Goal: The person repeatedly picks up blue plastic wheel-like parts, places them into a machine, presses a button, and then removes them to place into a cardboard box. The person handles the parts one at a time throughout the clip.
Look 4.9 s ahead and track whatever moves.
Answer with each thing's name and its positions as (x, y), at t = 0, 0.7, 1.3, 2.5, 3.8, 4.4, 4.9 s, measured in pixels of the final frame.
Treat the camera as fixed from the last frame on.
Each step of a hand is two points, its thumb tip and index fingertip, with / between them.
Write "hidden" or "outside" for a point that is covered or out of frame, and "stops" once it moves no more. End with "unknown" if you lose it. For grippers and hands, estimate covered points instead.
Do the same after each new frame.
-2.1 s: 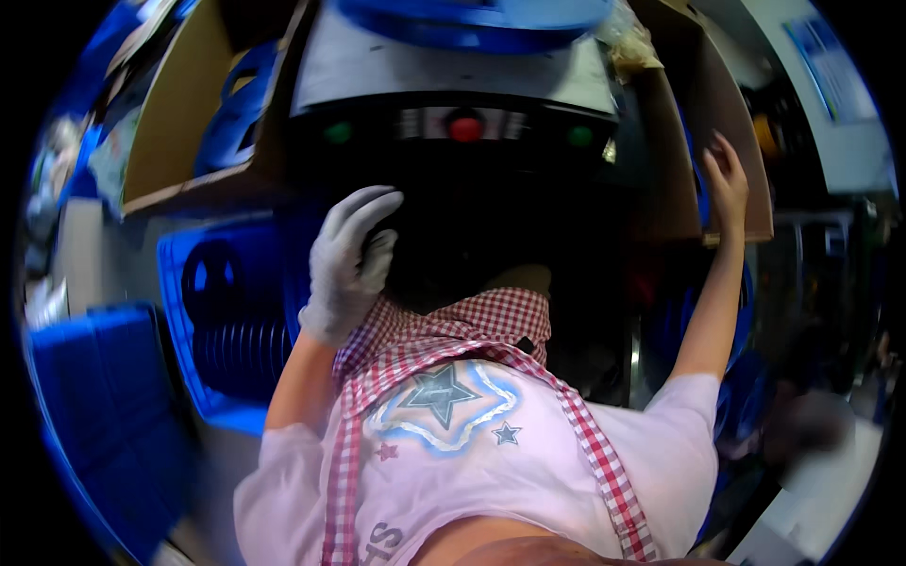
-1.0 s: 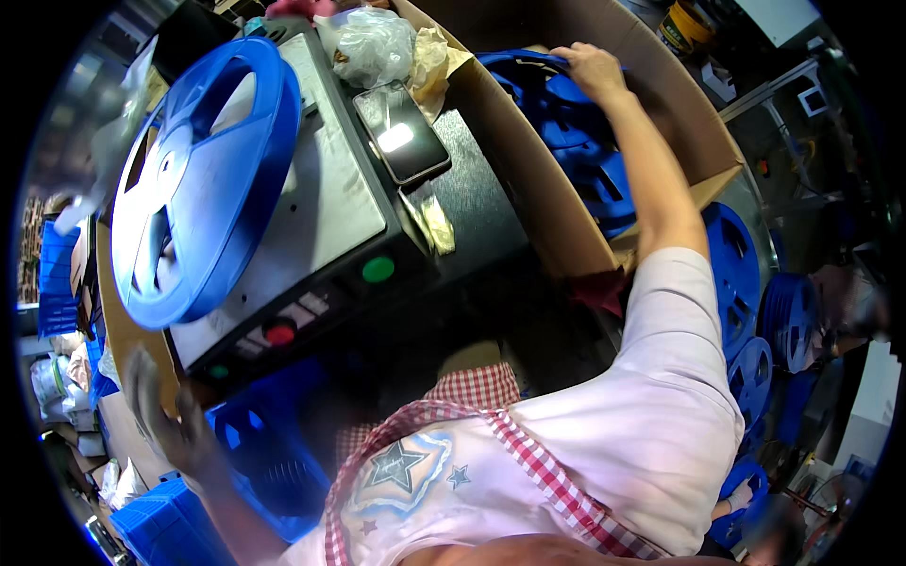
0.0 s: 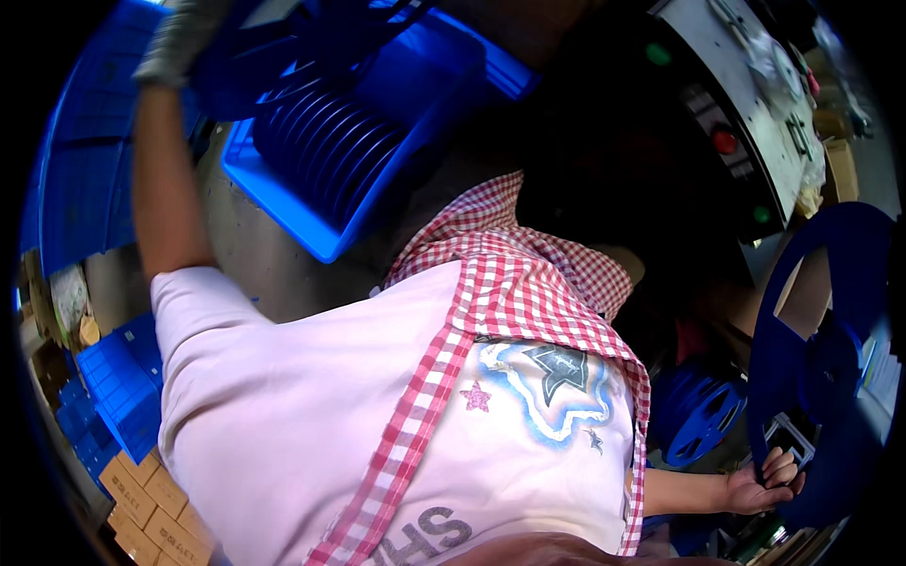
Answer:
assembled blue plastic reel: (290, 50) (301, 52) (341, 44) stops
blue reel half with hub: (828, 365) (812, 297) (738, 233) (793, 332) (798, 166) (777, 239) (752, 192)
flat blue reel half: hidden hidden hidden hidden outside (709, 168) (699, 136)
left hand: outside (271, 13)/(265, 5) outside/(426, 1) outside (699, 21)/(705, 12) (754, 189)/(758, 115) (744, 194)/(754, 129)
right hand: (790, 496)/(800, 470) (809, 430)/(787, 444) (773, 358)/(785, 343) (781, 355)/(776, 301) (787, 168)/(787, 128) (786, 230)/(792, 177) (773, 215)/(793, 175)

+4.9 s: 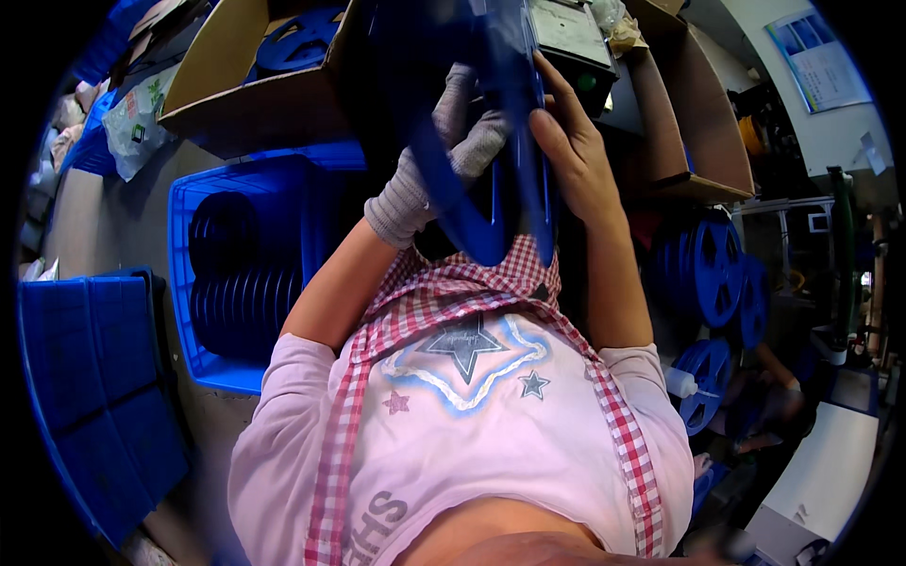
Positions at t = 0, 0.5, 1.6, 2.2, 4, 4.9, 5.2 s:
blue reel half with hub: (521, 106) outside outside outside hidden (189, 222) (189, 222)
flat blue reel half: (456, 106) (495, 11) outside outside hidden (181, 225) (181, 225)
blue reel half with hub: hidden hidden hidden (670, 103) (719, 175) (719, 169) (766, 222)
flat blue reel half: (302, 40) (302, 40) (302, 40) (302, 40) (302, 40) (302, 40) outside
left hand: (497, 125)/(476, 65) outside (394, 55)/outside (381, 56)/(379, 23) unknown
right hand: (528, 116)/(539, 58) outside (591, 84)/(615, 36) (685, 84)/(689, 82) (755, 234)/(731, 211) (755, 240)/(726, 191) (781, 290)/(762, 236)

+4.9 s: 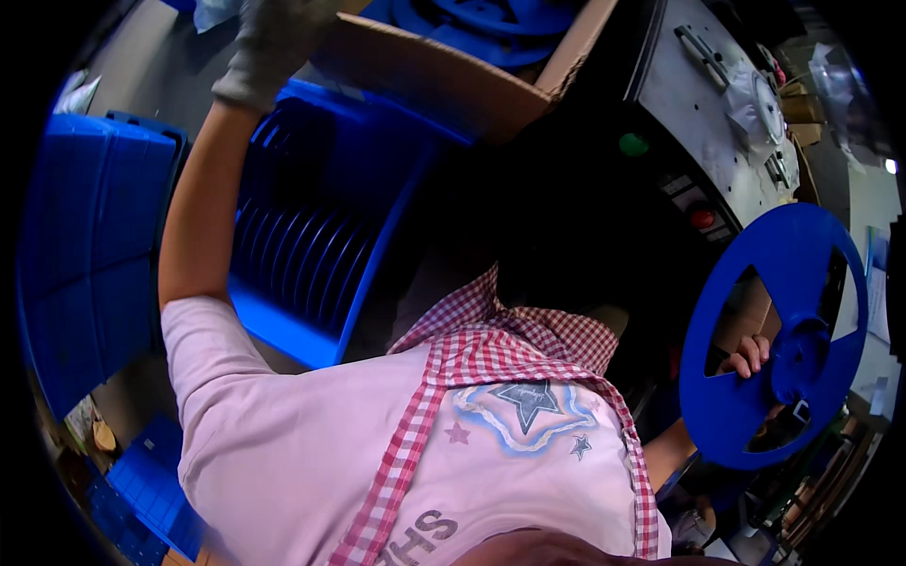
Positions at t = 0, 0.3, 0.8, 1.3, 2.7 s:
blue reel half with hub: (779, 340) (794, 401) (798, 339) (729, 260) (738, 221)
flat blue reel half: (481, 17) outside outside (747, 236) (657, 177)
left hand: outside (452, 8)/outside outside (744, 440)/(765, 362) (710, 182)/(692, 101)
right hand: (778, 413)/(775, 361) (778, 464)/(786, 411) (790, 423)/(790, 359) (736, 281)/(700, 217) (725, 206)/(720, 156)

